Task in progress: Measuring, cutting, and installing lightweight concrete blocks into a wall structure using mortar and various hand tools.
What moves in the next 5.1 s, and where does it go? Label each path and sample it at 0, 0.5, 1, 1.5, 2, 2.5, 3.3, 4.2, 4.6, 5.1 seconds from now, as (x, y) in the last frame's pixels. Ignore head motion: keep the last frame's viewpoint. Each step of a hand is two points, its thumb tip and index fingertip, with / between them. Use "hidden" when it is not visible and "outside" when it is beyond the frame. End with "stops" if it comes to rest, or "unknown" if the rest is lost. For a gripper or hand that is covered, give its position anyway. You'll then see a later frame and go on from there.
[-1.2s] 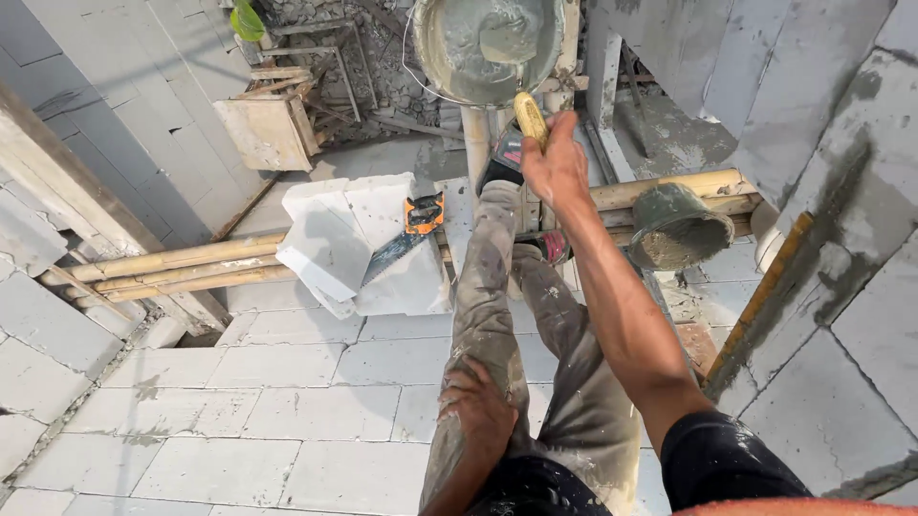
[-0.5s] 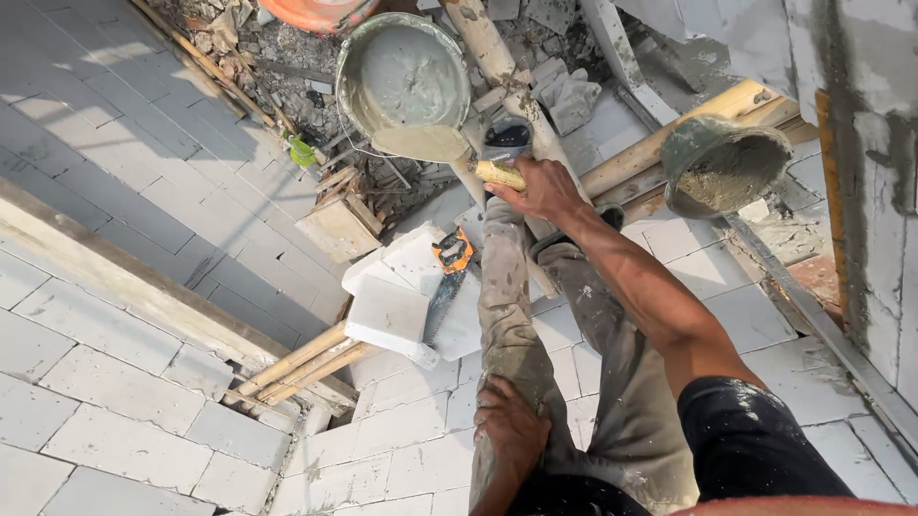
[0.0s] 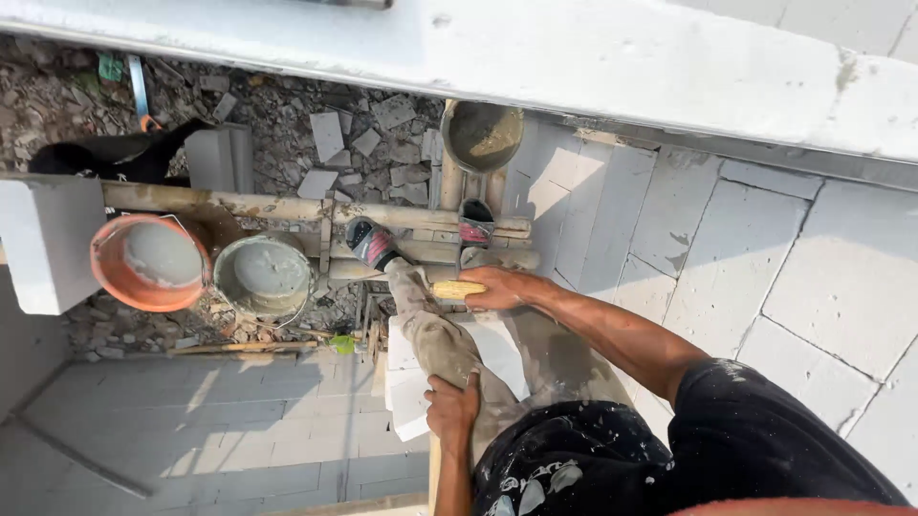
mortar trowel with yellowish wooden handle: (442, 288) (717, 257) (739, 215) (688, 192) (644, 267) (650, 250) (645, 244) (728, 240) (739, 237) (728, 218)
left hand: (479, 373)/(438, 383) outside outside/(883, 139) (908, 173)/(876, 154) (902, 180)/(862, 164) (891, 163)/(853, 154) (868, 167)/(814, 141) (874, 176)/(821, 149) (879, 179)/(833, 152) (877, 180)/(831, 156)
right hand: (464, 307)/(463, 293) (692, 290)/(690, 287) (723, 200)/(725, 210) (672, 176)/(670, 187) (634, 288)/(625, 283) (642, 247)/(625, 252) (657, 249)/(627, 251) (734, 241)/(713, 239) (750, 242)/(725, 238) (736, 226)/(714, 220)

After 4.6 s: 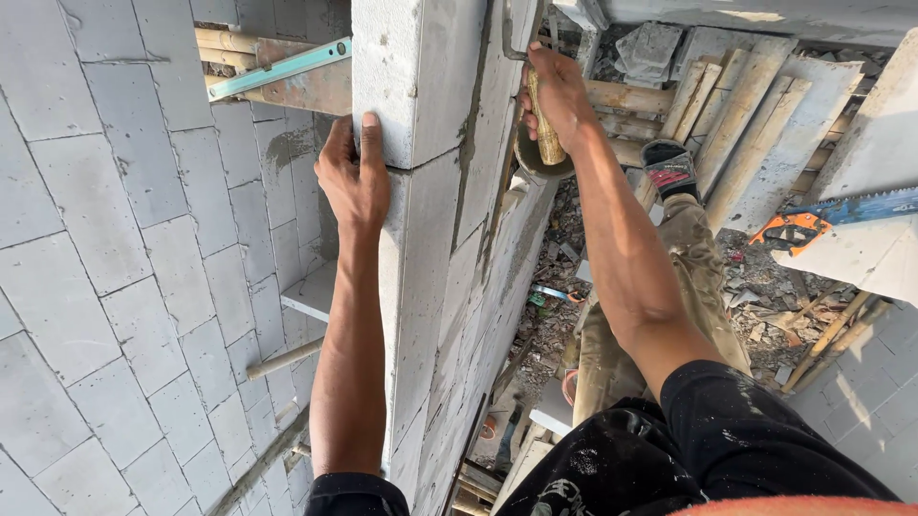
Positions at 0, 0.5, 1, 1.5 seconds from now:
mortar trowel with yellowish wooden handle: (525, 63) (521, 47) (506, 40) (503, 108)
right hand: (535, 41)/(526, 81) (534, 30)/(526, 63) (518, 38)/(514, 75) (510, 90)/(507, 130)

